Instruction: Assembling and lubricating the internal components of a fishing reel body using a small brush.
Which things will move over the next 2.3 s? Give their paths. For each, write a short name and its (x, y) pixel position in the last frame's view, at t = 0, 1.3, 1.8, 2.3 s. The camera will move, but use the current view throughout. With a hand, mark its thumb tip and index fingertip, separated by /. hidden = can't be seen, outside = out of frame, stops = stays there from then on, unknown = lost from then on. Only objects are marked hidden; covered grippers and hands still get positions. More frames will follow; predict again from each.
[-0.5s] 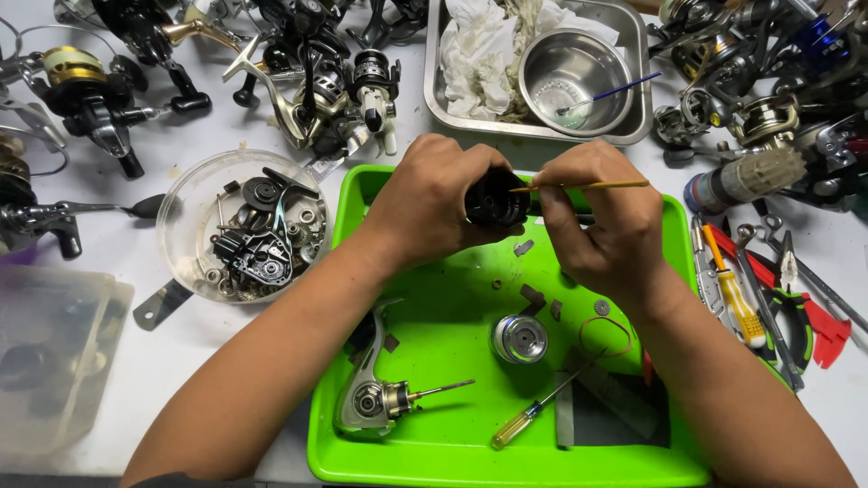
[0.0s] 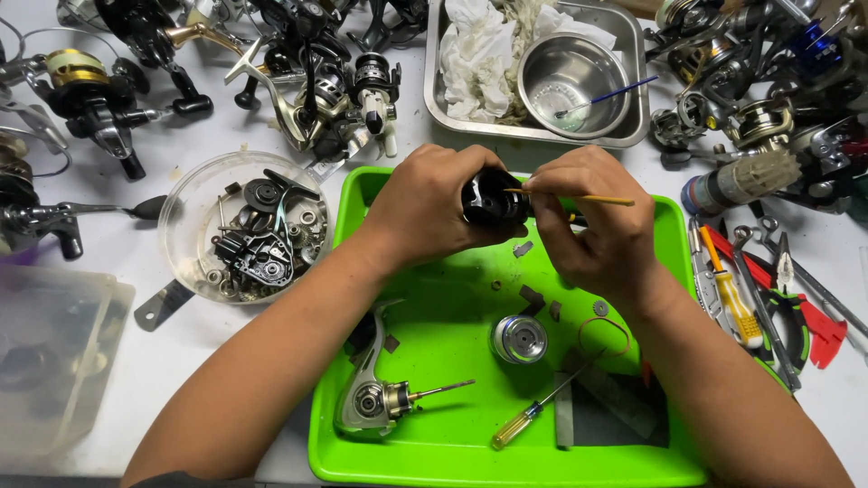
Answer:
small yellow-handled brush: (570, 195) (576, 206) (590, 205) (581, 211)
right hand: (537, 186)/(527, 189) (540, 184)/(528, 192) (555, 189)/(542, 200) (543, 202)/(533, 208)

